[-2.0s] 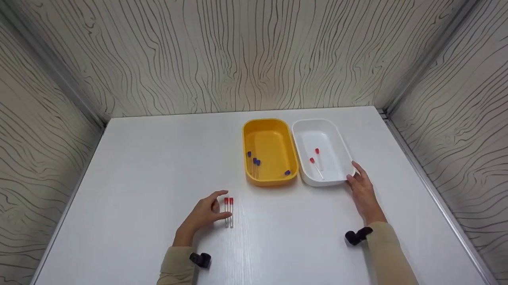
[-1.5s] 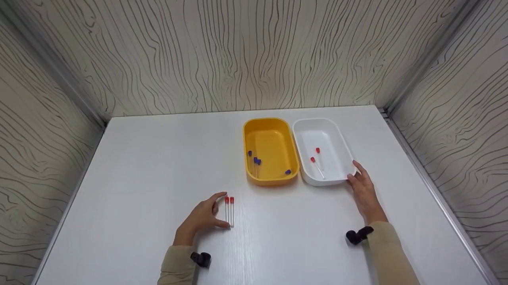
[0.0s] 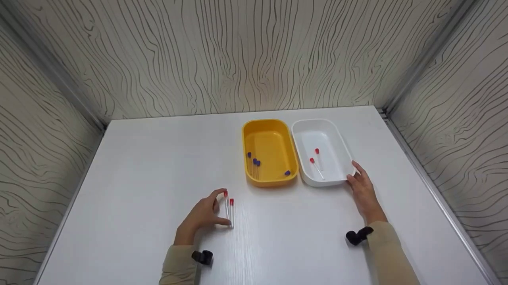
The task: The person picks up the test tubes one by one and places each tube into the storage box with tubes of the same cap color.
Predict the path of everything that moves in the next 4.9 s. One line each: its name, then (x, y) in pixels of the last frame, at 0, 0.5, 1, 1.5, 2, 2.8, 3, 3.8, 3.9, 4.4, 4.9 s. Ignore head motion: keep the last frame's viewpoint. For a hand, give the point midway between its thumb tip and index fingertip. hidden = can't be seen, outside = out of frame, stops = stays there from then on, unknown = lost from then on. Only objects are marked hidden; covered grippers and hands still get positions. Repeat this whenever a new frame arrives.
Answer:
red-capped clear test tube: (227, 205) (236, 193) (252, 180) (268, 175) (289, 174) (305, 169) (308, 168) (307, 164) (307, 164) (324, 166) (324, 166)
left hand: (236, 213) (245, 198) (261, 187) (277, 182) (297, 180) (313, 175) stops

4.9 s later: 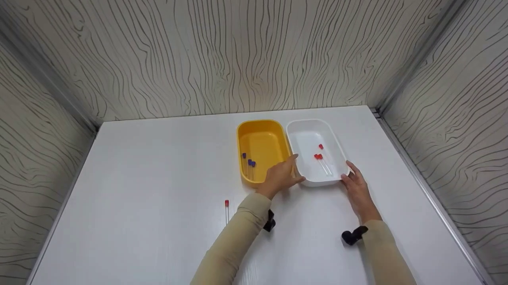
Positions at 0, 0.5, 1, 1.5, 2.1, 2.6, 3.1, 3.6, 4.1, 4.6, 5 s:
red-capped clear test tube: (227, 215) (227, 215) (227, 215) (227, 215) (227, 215) (227, 215) (227, 215) (227, 214) (230, 212) (239, 201) (253, 188)
left hand: (308, 174) (299, 181) (284, 188) (264, 195) (245, 206) (239, 214) (236, 217) (236, 221) (237, 217) (248, 206) (262, 194)

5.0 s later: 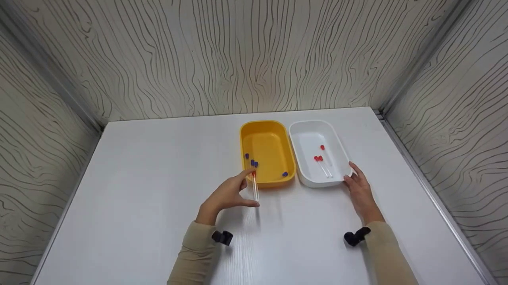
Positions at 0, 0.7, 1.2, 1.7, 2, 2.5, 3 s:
red-capped clear test tube: (256, 188) (283, 178) (297, 170) (303, 164) stops
left hand: (264, 194) (290, 183) (305, 176) (310, 168) stops

